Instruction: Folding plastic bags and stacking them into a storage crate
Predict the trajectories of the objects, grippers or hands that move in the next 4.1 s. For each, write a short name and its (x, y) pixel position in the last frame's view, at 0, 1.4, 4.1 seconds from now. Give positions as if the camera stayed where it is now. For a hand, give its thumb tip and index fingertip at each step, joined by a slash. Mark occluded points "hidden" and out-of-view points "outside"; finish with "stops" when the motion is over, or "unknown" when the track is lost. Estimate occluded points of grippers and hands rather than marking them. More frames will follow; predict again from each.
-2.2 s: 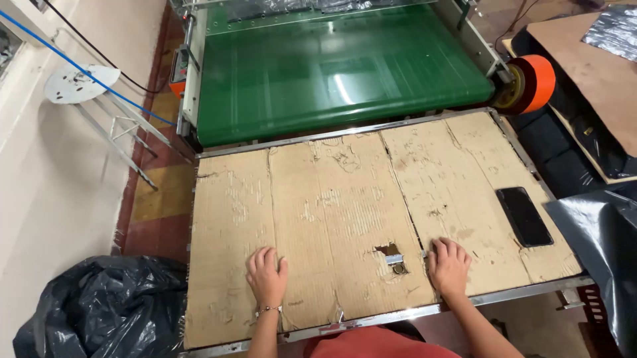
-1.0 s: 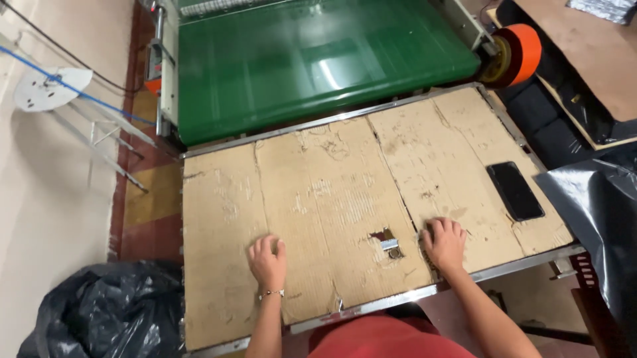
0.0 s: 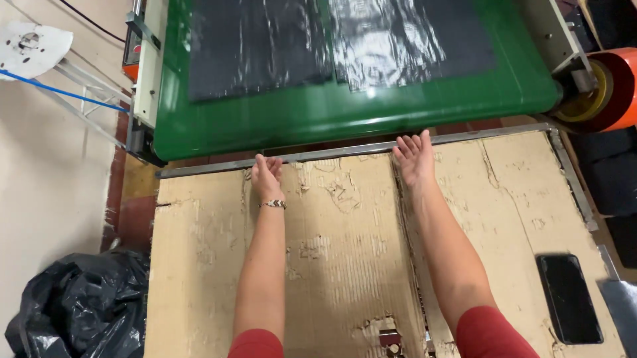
loose dark gray plastic bag: (623, 313) outside (269, 214)
left hand: (257, 154)/(265, 158) outside unknown
right hand: (427, 131)/(413, 136) outside outside

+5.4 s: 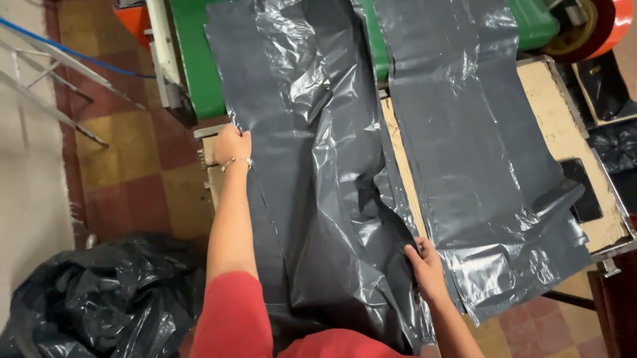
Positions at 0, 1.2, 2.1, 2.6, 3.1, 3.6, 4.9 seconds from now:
loose dark gray plastic bag: (314, 169) (328, 219) hidden hidden hidden hidden hidden
batch of dark gray plastic bags: (309, 169) (325, 218) (326, 238) (321, 226) (323, 216) (322, 212) (342, 277)
left hand: (245, 135)/(239, 140) (280, 294)/(266, 295) (260, 287)/(240, 281) (258, 303)/(242, 307) (267, 318)/(256, 321) (265, 326)/(252, 323) (226, 327)/(224, 311)
right hand: (407, 248)/(410, 248) (396, 269)/(395, 262) (402, 291)/(404, 287) (401, 290)/(412, 275) (410, 288)/(424, 275) (400, 281)/(412, 270) (484, 258)/(487, 258)

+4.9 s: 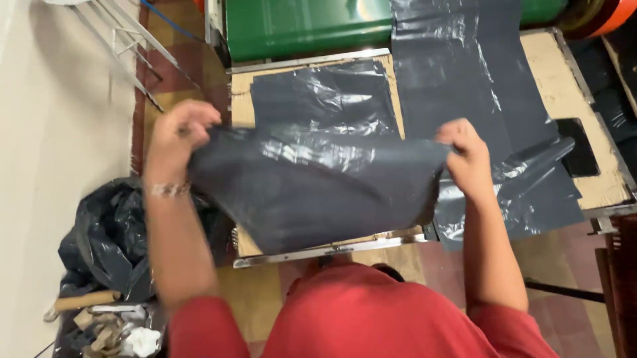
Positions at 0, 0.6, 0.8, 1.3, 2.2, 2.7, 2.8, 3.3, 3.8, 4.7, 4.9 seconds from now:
batch of dark gray plastic bags: (318, 164) (327, 148) (326, 147) (329, 146) (334, 184) (331, 183) (330, 186) (338, 202) (343, 193) (320, 187) (320, 187)
batch of dark gray plastic bags: (478, 104) (478, 104) (478, 104) (478, 104) (478, 104) (478, 104) (478, 104) (478, 104) (478, 104) (470, 111) (467, 114)
left hand: (220, 136)/(220, 125) (258, 131)/(250, 132) (265, 130)/(248, 127) (346, 163)/(335, 138) (275, 174)/(262, 163) (334, 195)/(316, 167) (316, 208)/(293, 180) (331, 248)/(326, 250) (300, 179)/(296, 184) (439, 204)/(421, 193) (428, 206)/(417, 197)
right hand: (434, 151)/(434, 148) (381, 102)/(385, 103) (373, 105)/(385, 99) (364, 96)/(382, 90) (416, 195)/(405, 192) (348, 171)/(354, 145) (369, 163)/(379, 140) (335, 259)/(329, 245) (399, 213)/(391, 212) (568, 145)/(568, 146) (561, 137)/(571, 147)

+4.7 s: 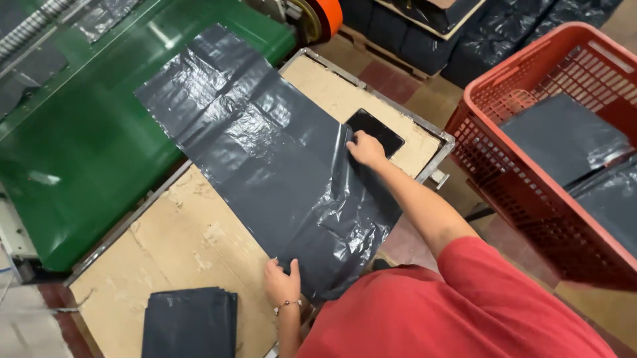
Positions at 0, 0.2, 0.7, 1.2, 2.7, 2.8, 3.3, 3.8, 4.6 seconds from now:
batch of dark gray plastic bags: (274, 159) (272, 164) (280, 161) (295, 179) (297, 237) (283, 224) (281, 192) (271, 193) (277, 194)
left hand: (294, 262)/(277, 262) (290, 267)/(277, 266) (278, 271)/(273, 268) (284, 269)/(281, 273) outside/(274, 356) (217, 328)/(222, 325) (218, 207)/(204, 212) (247, 192)/(218, 184) (294, 200)/(277, 185)
right hand: (348, 144)/(355, 138) (334, 145)/(349, 145) (358, 163)/(355, 147) (362, 160)/(360, 135) (403, 180)/(393, 181) (368, 156)/(365, 156) (292, 124)/(297, 126) (278, 136)/(294, 120) (274, 138)/(287, 126)

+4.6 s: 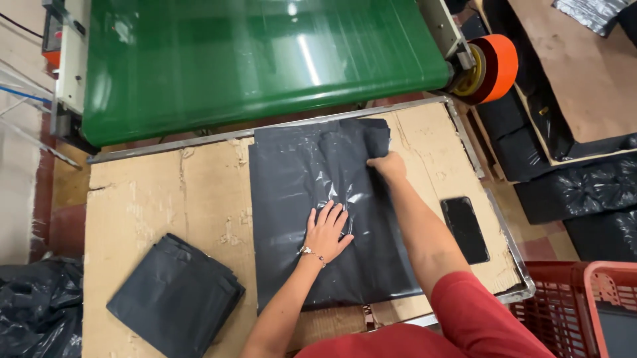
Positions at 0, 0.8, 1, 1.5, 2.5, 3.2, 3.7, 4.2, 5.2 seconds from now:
batch of dark gray plastic bags: (176, 296) (176, 296) (176, 296) (176, 296) (176, 296) (176, 296) (176, 296) (176, 307) outside
batch of dark gray plastic bags: (333, 214) (339, 254) (340, 254) (341, 262) (393, 257) (313, 303) (179, 303) (179, 303) outside
left hand: (352, 238)/(346, 213) (252, 213)/(268, 214) (266, 227)/(254, 218) (301, 315)/(296, 317) (351, 248)/(336, 248) (261, 332)/(232, 325) (137, 285)/(119, 277) (167, 285)/(138, 265) outside/(207, 353)
right hand: (367, 163)/(385, 159) (413, 260)/(413, 258) (415, 261)/(417, 258) (365, 316)/(350, 293) (419, 276)/(413, 279) (356, 290)/(354, 286) (212, 306)/(220, 295) outside outside/(252, 336)

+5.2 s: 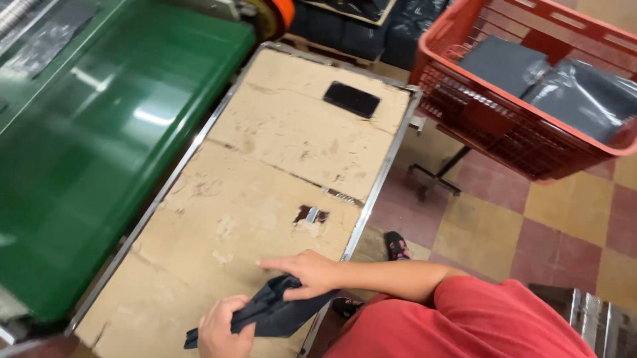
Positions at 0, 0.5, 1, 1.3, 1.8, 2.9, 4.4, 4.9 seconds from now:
batch of dark gray plastic bags: (264, 316) (423, 141) (517, 42) (497, 76) (527, 54) (514, 63) (530, 56) (530, 56)
batch of dark gray plastic bags: (269, 306) (429, 114) (526, 31) (504, 68) (534, 45) (516, 58) (529, 52) (529, 52)
left hand: (249, 317)/(246, 301) (391, 129)/(355, 107) (463, 53)/(460, 45) (448, 78)/(444, 79) (493, 78)/(483, 81) (524, 92)/(503, 99) (601, 100)/(582, 106) unknown
right hand: (282, 295)/(262, 263) (446, 138)/(442, 131) (538, 42)/(536, 44) (515, 74)/(513, 76) (525, 50)/(530, 28) (479, 53)/(485, 37) (566, 57)/(573, 49) (524, 10)/outside

